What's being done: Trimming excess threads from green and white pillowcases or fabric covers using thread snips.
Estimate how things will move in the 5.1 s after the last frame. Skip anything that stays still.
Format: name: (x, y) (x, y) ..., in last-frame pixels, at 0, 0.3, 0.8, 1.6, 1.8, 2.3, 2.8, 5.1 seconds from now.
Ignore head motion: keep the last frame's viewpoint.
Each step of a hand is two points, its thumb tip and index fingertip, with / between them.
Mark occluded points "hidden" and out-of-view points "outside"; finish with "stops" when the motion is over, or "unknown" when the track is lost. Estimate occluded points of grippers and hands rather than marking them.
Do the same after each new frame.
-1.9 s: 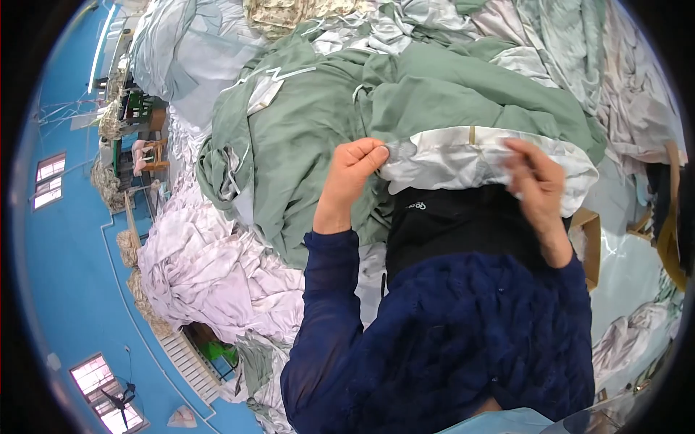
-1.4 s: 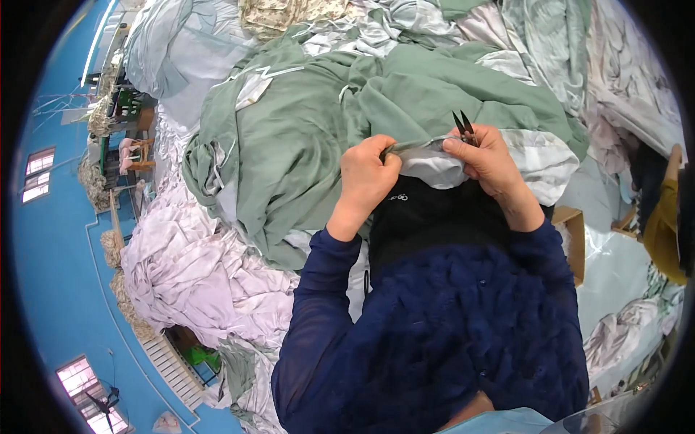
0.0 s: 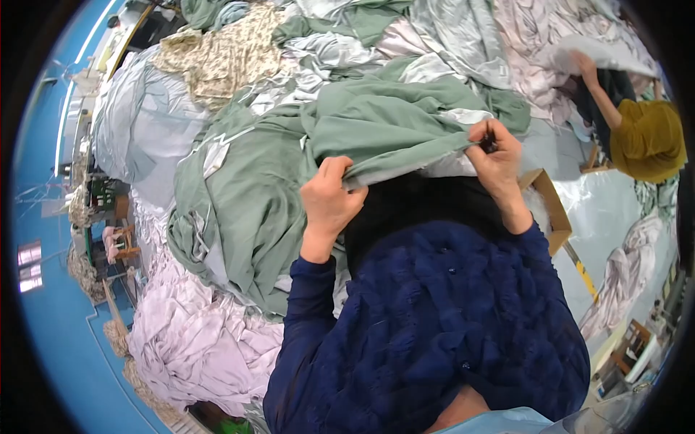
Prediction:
black thread snips: (489, 138) (549, 128) (536, 130) (527, 136) (527, 139) (524, 139) (521, 136) hidden
green and white fabric cover: (402, 122) (404, 124) (407, 131) (412, 137) (412, 136) (412, 153) (412, 156) (428, 142)
left hand: (353, 179)/(350, 166) (305, 180)/(303, 169) (330, 194)/(336, 192) (388, 189)/(374, 177) (382, 202)/(380, 195) (403, 253)/(397, 252) (402, 258)/(398, 256) (193, 142)/(194, 126)
right hand: (471, 144)/(475, 140) (530, 126)/(533, 122) (523, 131)/(525, 126) (516, 137)/(518, 133) (515, 140)/(517, 135) (510, 136)/(513, 136) (509, 134)/(511, 134) (638, 168)/(639, 168)

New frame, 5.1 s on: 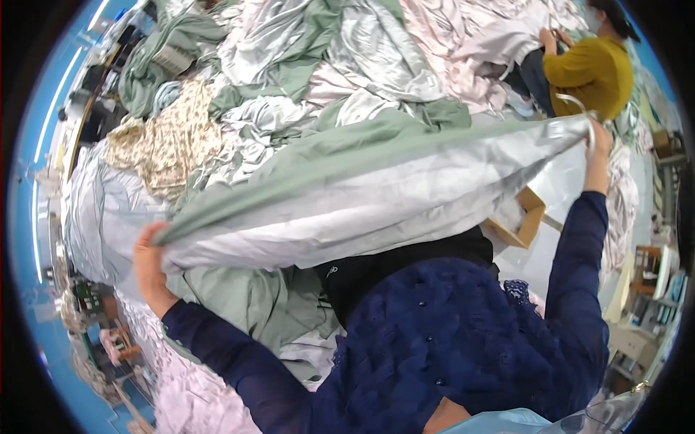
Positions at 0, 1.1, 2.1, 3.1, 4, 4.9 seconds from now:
black thread snips: hidden hidden (491, 110) (564, 111) (493, 146) (471, 103)
green and white fabric cover: (375, 190) (352, 199) (319, 184) (346, 176) (347, 127) (235, 275)
left hand: (162, 240)/(159, 225) (229, 210)/(231, 207) (237, 183)/(225, 174) (210, 228)/(211, 223) (283, 115)/(280, 107) (161, 336)/(163, 333)
right hand: (593, 122)/(594, 121) (546, 144)/(549, 148) (453, 112)/(450, 107) (555, 106)/(552, 105) (479, 150)/(475, 147) (461, 108)/(457, 108)

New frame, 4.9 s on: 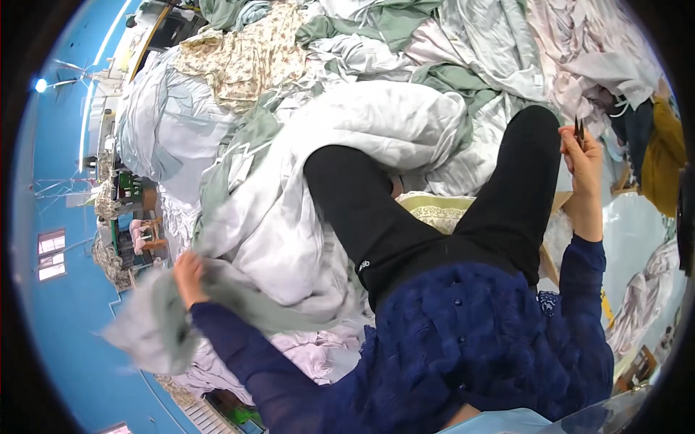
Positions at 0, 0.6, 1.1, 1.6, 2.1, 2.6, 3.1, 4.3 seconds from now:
black thread snips: (579, 133) (534, 93) (532, 91) (540, 99) (555, 97) (540, 94) (475, 133) (496, 10)
green and white fabric cover: (282, 206) (310, 158) (300, 169) (280, 219) (253, 206) stops
green and white fabric cover: (465, 103) (465, 103) (465, 103) (465, 103) (465, 103) (469, 108) (455, 119) (415, 60)
left hand: (189, 249)/(192, 246) (359, 140)/(349, 121) (221, 168)/(216, 163) (248, 183)/(246, 186) (433, 91)/(417, 88) (448, 118)/(442, 119) (439, 147)/(435, 147) (414, 111)/(412, 107)
right hand: (568, 134)/(563, 131) (533, 99)/(529, 98) (519, 92)/(514, 93) (528, 101)/(524, 101) (546, 98)/(544, 105) (526, 95)/(523, 99) (475, 133)/(469, 135) (482, 10)/(483, 13)

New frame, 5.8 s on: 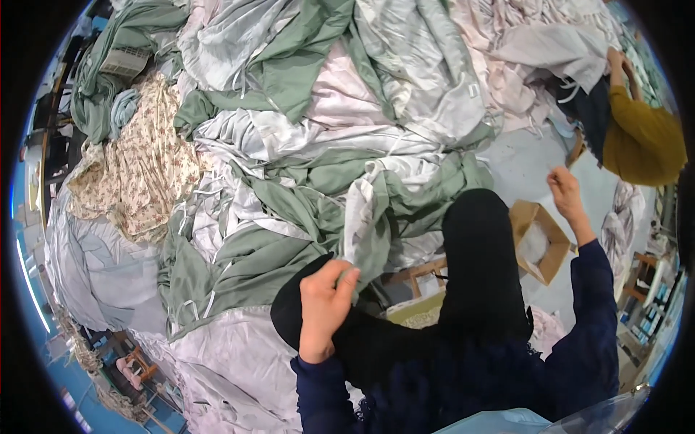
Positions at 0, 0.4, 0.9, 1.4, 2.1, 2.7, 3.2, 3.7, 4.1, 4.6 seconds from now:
black thread snips: hidden hidden (592, 269) (472, 289) hidden hidden (634, 284) (517, 308) (536, 296) (543, 297)
green and white fabric cover: (369, 217) (372, 223) (358, 233) (395, 309) (403, 427) (357, 395) outside (395, 299) (399, 292) (414, 293)
left hand: (355, 272)/(350, 269) (345, 255)/(339, 255) (344, 256)/(336, 249) (393, 403)/(393, 406) unknown
right hand: (552, 181)/(554, 179) (614, 283)/(614, 286) (596, 277)/(600, 272) (475, 292)/(468, 280) (438, 372)/(432, 356) (466, 272)/(467, 253) (624, 282)/(645, 282) (515, 305)/(519, 305) (525, 296)/(534, 289) (526, 299)/(538, 283)

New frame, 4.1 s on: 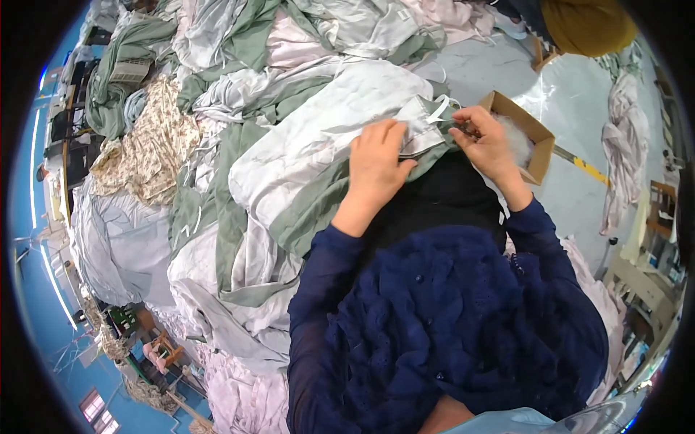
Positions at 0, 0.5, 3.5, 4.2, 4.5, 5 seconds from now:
black thread snips: (467, 128) (476, 126) (412, 131) (438, 127) (464, 55) (416, 43)
green and white fabric cover: (331, 157) (341, 150) (290, 172) (308, 176) (329, 155) (312, 153)
left hand: (407, 157)/(402, 129) (391, 138)/(388, 139) (159, 337)/(157, 346) (160, 358)/(158, 351) (179, 319)/(179, 317) (187, 308)/(188, 308)
right hand: (454, 131)/(458, 117) (454, 131)/(458, 108) (428, 125)/(411, 119) (433, 129)/(431, 118) (448, 68)/(452, 71) (408, 50)/(417, 50)

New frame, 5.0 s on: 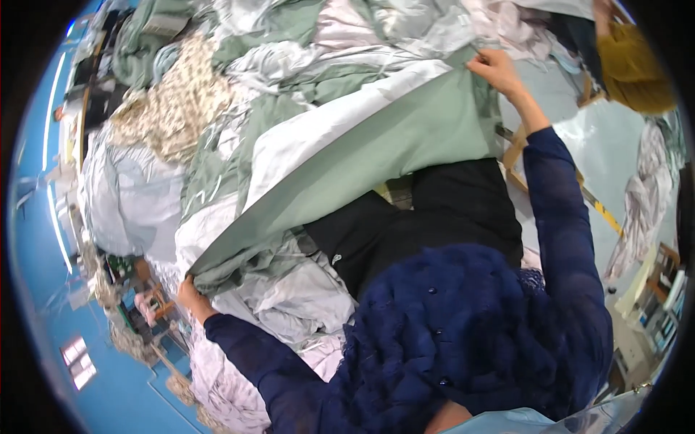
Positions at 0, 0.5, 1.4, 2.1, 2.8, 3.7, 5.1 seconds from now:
black thread snips: (481, 59) hidden hidden (305, 194) (417, 92) hidden hidden
green and white fabric cover: (353, 146) (311, 161) (326, 169) (310, 179) (310, 182) (347, 139) (336, 134)
left hand: (192, 272)/(192, 272) (197, 262)/(197, 262) (244, 257)/(244, 257) (252, 253)/(253, 253) (252, 243)/(255, 243) (356, 197)/(331, 169) (346, 191)/(347, 187)
right hand: (472, 64)/(480, 66) (481, 10)/(487, 12) (504, 1)/outside (309, 188)/(301, 186) (400, 106)/(400, 105) (547, 169)/(554, 153) (415, 73)/(422, 69)

